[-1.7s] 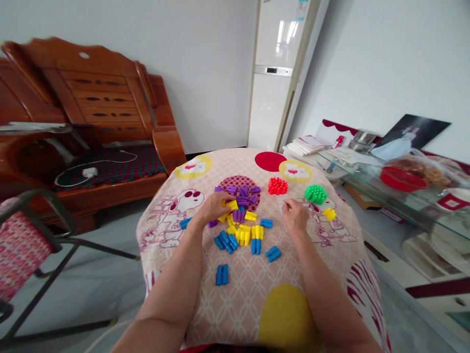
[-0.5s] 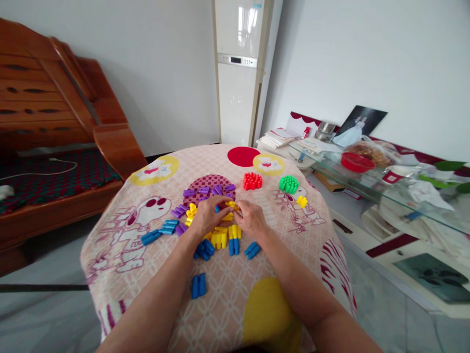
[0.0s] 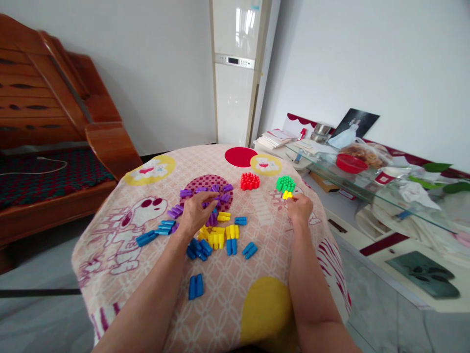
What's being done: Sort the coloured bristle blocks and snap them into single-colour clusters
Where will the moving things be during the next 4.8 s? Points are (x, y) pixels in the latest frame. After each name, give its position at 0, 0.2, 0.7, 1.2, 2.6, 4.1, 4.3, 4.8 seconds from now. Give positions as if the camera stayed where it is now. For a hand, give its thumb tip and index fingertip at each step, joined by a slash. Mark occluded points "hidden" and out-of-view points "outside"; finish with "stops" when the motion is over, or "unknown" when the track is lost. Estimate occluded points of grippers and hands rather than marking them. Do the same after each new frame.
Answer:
yellow bristle block: (287, 195) (295, 199) (297, 201) hidden hidden hidden hidden hidden
yellow bristle block: hidden hidden (196, 212) (185, 206) (257, 200) hidden hidden hidden
left hand: (217, 201)/(219, 196) (217, 201)/(219, 196) (194, 196)/(198, 191) (189, 208)/(191, 204) (235, 213)/(243, 199) (192, 209)/(196, 208) (193, 204)/(195, 202) (191, 221)/(197, 207)
right hand: (289, 198)/(289, 198) (298, 203)/(298, 203) (300, 201)/(300, 201) (273, 197)/(272, 200) (263, 202)/(262, 204) (270, 200)/(272, 207) (269, 200)/(271, 207) (266, 201)/(269, 208)

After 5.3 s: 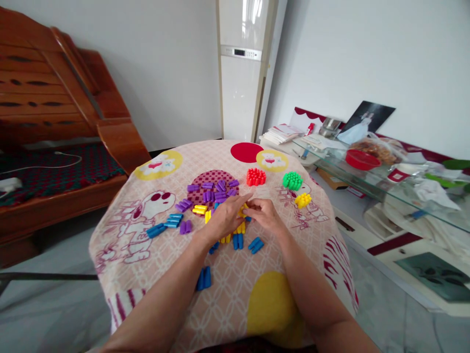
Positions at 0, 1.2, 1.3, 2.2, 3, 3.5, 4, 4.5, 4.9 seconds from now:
yellow bristle block: (243, 208) (262, 197) (288, 188) (309, 201) hidden hidden hidden hidden hidden
yellow bristle block: (231, 212) (231, 212) (231, 212) (231, 212) (231, 212) (245, 199) (269, 197) (304, 205) (303, 203)
blue bristle block: (220, 207) (220, 207) (220, 207) (220, 207) (220, 207) (222, 200) (233, 214) stops
left hand: (240, 216)/(251, 196) (244, 212)/(250, 204) (243, 210)/(247, 202) (228, 201)/(230, 194) (212, 220)/(217, 211) (215, 201)/(216, 196) (214, 199)/(214, 197) stops
right hand: (244, 211)/(244, 211) (262, 202)/(263, 195) (285, 192)/(289, 186) (308, 205)/(312, 199) (250, 206)/(248, 204) (245, 205)/(246, 203) (266, 200)/(266, 194) (302, 209)/(307, 205) (301, 208)/(309, 204)

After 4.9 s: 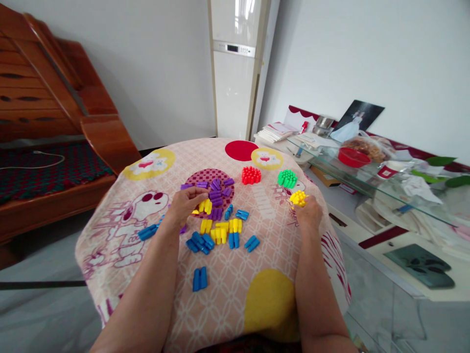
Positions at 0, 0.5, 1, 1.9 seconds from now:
yellow bristle block: (206, 206) (218, 207) (234, 208) (292, 195)
left hand: (210, 196)/(209, 194) (219, 198)/(219, 196) (229, 206)/(229, 203) (221, 200)/(221, 198)
right hand: (296, 205)/(304, 201) (269, 200)/(269, 199) (246, 207)/(237, 206) (298, 188)/(294, 190)

